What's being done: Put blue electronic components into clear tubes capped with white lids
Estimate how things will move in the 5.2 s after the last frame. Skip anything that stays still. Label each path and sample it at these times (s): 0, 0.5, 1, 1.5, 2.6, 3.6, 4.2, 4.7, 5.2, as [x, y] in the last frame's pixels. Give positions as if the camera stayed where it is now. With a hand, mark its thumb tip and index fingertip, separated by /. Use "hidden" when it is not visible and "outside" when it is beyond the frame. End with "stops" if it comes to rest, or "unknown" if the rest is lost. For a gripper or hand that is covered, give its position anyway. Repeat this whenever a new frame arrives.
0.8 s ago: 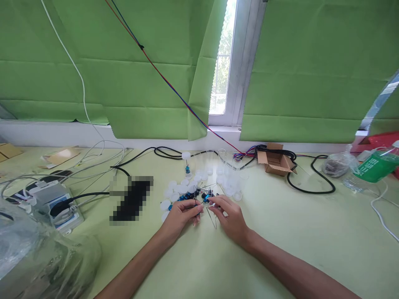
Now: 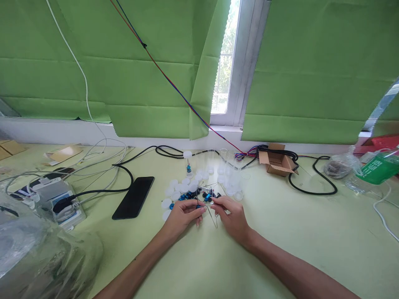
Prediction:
right hand: [214, 205]/[210, 203] [213, 204]/[212, 212] [214, 204]/[216, 217] [210, 209]/[207, 205] [212, 206]/[210, 212] [213, 206]/[209, 205] [211, 206]/[209, 204] [211, 205]/[212, 213] [211, 206]/[215, 219]

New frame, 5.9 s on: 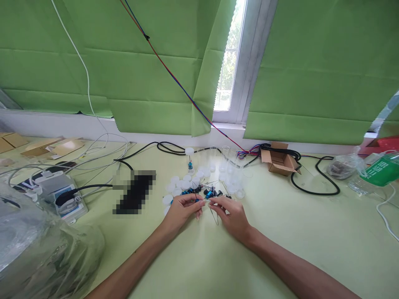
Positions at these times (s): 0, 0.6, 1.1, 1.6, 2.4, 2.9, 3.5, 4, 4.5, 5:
blue electronic component with wire lead: [199, 200] [200, 201] [201, 202] [202, 205] [203, 207] [201, 209] [193, 202] [192, 200] [191, 199] [194, 203]
left hand: [206, 202]/[205, 204] [207, 204]/[208, 203] [208, 205]/[208, 201] [210, 209]/[209, 209] [211, 210]/[209, 209] [207, 198]/[206, 206] [199, 191]/[199, 201] [196, 189]/[198, 197] [195, 189]/[197, 194] [197, 193]/[198, 200]
right hand: [213, 205]/[208, 203] [213, 204]/[210, 203] [214, 203]/[212, 206] [215, 206]/[216, 217] [216, 203]/[221, 218] [214, 204]/[217, 217] [217, 198]/[211, 200] [217, 199]/[214, 200] [219, 202]/[215, 204] [210, 209]/[205, 207]

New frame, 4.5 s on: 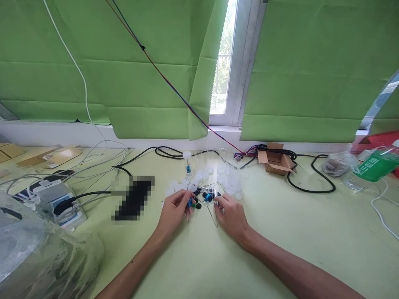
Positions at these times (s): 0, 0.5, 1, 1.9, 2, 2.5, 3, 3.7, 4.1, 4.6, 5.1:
blue electronic component with wire lead: [190, 203] [193, 206] [198, 210] [195, 205] [196, 206] [195, 205] [197, 206] [200, 206] [200, 206] [201, 205] [202, 203]
small black cap: [199, 206] [199, 206] [199, 206] [205, 215] [205, 215] [209, 209] [207, 209] [210, 209] [212, 206] [214, 205] [216, 203]
left hand: [193, 192]/[195, 198] [196, 196]/[197, 203] [202, 200]/[202, 209] [199, 198]/[201, 202] [199, 199]/[201, 203] [197, 194]/[200, 200] [196, 195]/[198, 200] [197, 195]/[199, 202] stops
right hand: [218, 204]/[214, 206] [209, 212]/[204, 209] [208, 214]/[204, 214] [206, 218]/[203, 219] [206, 217]/[203, 219] [209, 211]/[205, 213] [210, 210]/[203, 209] [208, 213]/[205, 208] [210, 211]/[206, 206] [211, 208]/[205, 205] [212, 207]/[208, 201]

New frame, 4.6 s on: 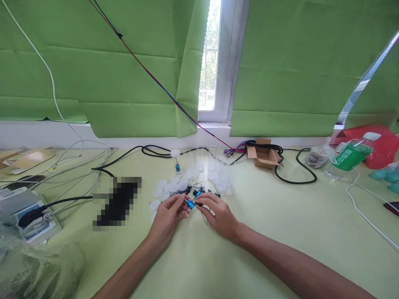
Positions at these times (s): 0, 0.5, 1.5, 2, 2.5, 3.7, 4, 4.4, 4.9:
left hand: [187, 195]/[190, 199] [188, 196]/[189, 199] [188, 196]/[188, 199] [190, 199]/[192, 197] [190, 200]/[192, 198] [191, 202]/[192, 200] [192, 203]/[193, 200] stops

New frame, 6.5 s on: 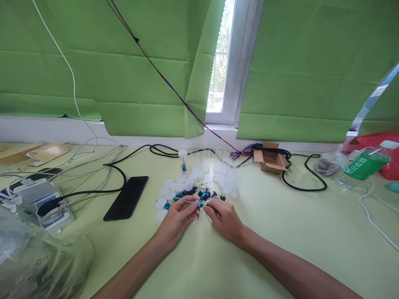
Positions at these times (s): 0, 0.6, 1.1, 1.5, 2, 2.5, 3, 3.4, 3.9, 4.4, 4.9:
right hand: [206, 206]/[209, 217] [205, 209]/[203, 202] [204, 210]/[203, 207] [206, 207]/[210, 218] [204, 209]/[204, 203] [204, 210]/[203, 205] [205, 208]/[204, 212] [207, 205]/[208, 218] [206, 207]/[203, 205] [204, 211]/[203, 205] [205, 209]/[202, 208]

